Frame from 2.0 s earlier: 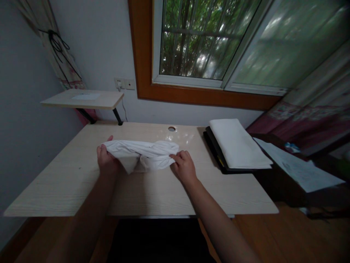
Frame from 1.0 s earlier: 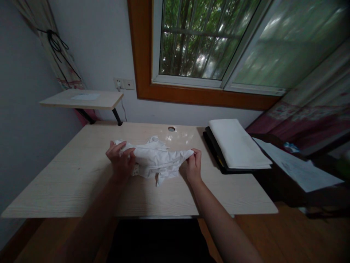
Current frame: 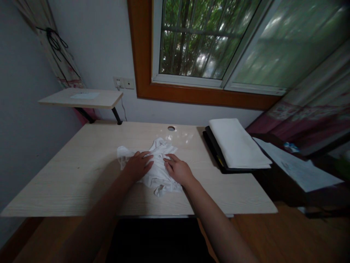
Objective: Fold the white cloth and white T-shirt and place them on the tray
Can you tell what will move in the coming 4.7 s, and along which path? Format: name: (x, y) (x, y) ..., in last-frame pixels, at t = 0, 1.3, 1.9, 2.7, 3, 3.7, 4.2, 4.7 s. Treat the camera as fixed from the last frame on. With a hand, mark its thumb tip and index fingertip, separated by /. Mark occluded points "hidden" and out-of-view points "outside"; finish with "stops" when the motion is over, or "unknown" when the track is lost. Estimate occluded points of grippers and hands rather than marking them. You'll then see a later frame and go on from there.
crumpled white T-shirt: (156, 167) (154, 162) (158, 169) (151, 162) (154, 163) (161, 166) (155, 162) (158, 162)
left hand: (151, 163)/(153, 158) (150, 166)/(151, 163) (156, 178)/(159, 170) (128, 152)/(130, 145) (127, 149)/(128, 144) (146, 159)/(147, 157) (131, 149)/(134, 142) unknown
right hand: (167, 164)/(163, 161) (167, 163)/(163, 161) (166, 164)/(165, 160) (181, 156)/(180, 158) (194, 154)/(193, 154) (187, 154)/(185, 150) (173, 158)/(171, 156) (191, 154)/(190, 152)

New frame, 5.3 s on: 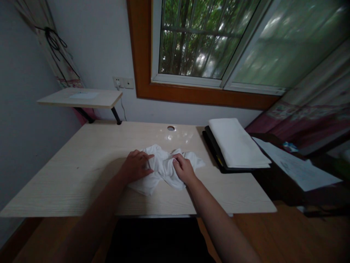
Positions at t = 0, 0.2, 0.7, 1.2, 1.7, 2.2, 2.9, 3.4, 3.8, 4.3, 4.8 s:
crumpled white T-shirt: (161, 167) (161, 167) (154, 163) (148, 164) (154, 164) (156, 164) (163, 158) (166, 155) (169, 153) (164, 153) (156, 162)
left hand: (150, 169)/(152, 157) (148, 164)/(150, 159) (117, 147)/(120, 147) (126, 148)/(110, 138) (141, 155)/(140, 148) (148, 166)/(152, 163) (156, 178)/(157, 175) (157, 179)/(164, 169) (154, 177)/(161, 171) (140, 167)/(144, 168) (119, 153)/(121, 154)
right hand: (174, 160)/(172, 161) (173, 162)/(171, 163) (179, 158)/(178, 159) (175, 160)/(170, 157) (171, 160)/(171, 147) (170, 161)/(168, 155) (185, 154)/(185, 151) (193, 145)/(195, 144) (195, 140)/(197, 140) (192, 144)/(195, 143) (180, 151)/(183, 154)

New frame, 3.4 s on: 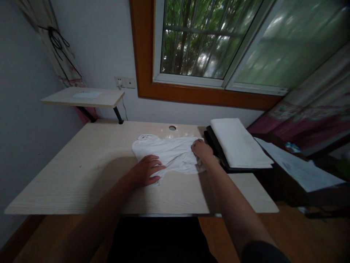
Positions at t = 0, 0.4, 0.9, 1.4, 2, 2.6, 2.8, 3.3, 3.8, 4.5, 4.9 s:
crumpled white T-shirt: (168, 155) (171, 152) (166, 153) (158, 162) (159, 162) (162, 161) (160, 162) (161, 165) (151, 148) (152, 170) (145, 159)
left hand: (159, 178)/(166, 168) (156, 176)/(163, 170) (142, 166)/(146, 167) (121, 152)/(123, 153) (143, 159)/(142, 145) (138, 160)/(142, 153) (137, 160)/(139, 159) (136, 158)/(138, 158) unknown
right hand: (195, 145)/(197, 144) (197, 140)/(199, 140) (194, 144)/(197, 143) (183, 151)/(185, 153) (178, 152)/(176, 147) (191, 155)/(190, 150) (181, 157)/(180, 153) (162, 156)/(161, 154) (163, 125)/(164, 123) (157, 161)/(153, 160) (166, 156)/(162, 156)

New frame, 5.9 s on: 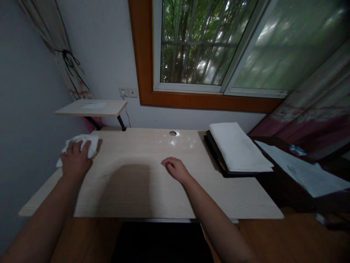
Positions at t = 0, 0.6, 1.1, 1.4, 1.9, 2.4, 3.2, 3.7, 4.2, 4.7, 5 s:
smooth white cloth: (238, 148) (238, 148) (238, 148) (238, 147) (240, 148) (240, 147) (239, 147) (219, 145) (166, 167) (171, 165) (165, 171)
right hand: (170, 166)/(163, 166) (170, 165)/(163, 165) (198, 152)/(204, 144) (210, 151)/(227, 146) (214, 154)/(233, 150) (215, 151)/(233, 147) (215, 149)/(232, 145) (198, 152)/(206, 143) (185, 153)/(181, 152) (177, 157)/(176, 148) (171, 163)/(169, 152)

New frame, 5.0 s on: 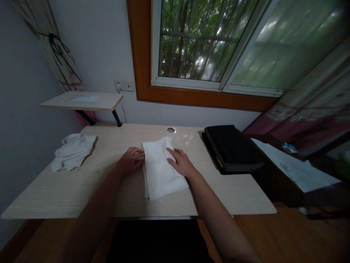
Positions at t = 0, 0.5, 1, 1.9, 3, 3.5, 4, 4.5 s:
smooth white cloth: (163, 168) (162, 169) (153, 164) (148, 159) (155, 158) stops
left hand: (142, 160)/(146, 156) (141, 157)/(145, 149) (136, 153)/(140, 150) (129, 151)/(132, 141) (132, 152)/(134, 142) (133, 151)/(132, 143) (145, 159)/(146, 152) (146, 162)/(148, 156)
right hand: (169, 160)/(167, 149) (168, 159)/(166, 149) (168, 163)/(164, 159) (175, 154)/(173, 156) (192, 150)/(192, 148) (173, 157)/(168, 153) (164, 160)/(158, 155) (151, 151)/(149, 144)

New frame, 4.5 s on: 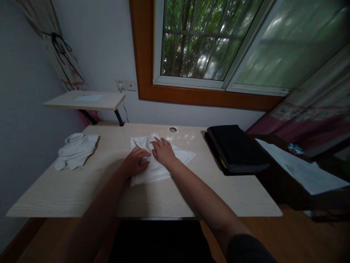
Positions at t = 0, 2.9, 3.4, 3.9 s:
smooth white cloth: (156, 159) (157, 157) (160, 157) (164, 169)
left hand: (149, 162)/(151, 156) (103, 146)/(101, 144) (119, 149)/(116, 148) (152, 161)/(155, 157)
right hand: (153, 150)/(151, 144) (198, 145)/(199, 139) (176, 162)/(174, 161) (181, 183)/(183, 184)

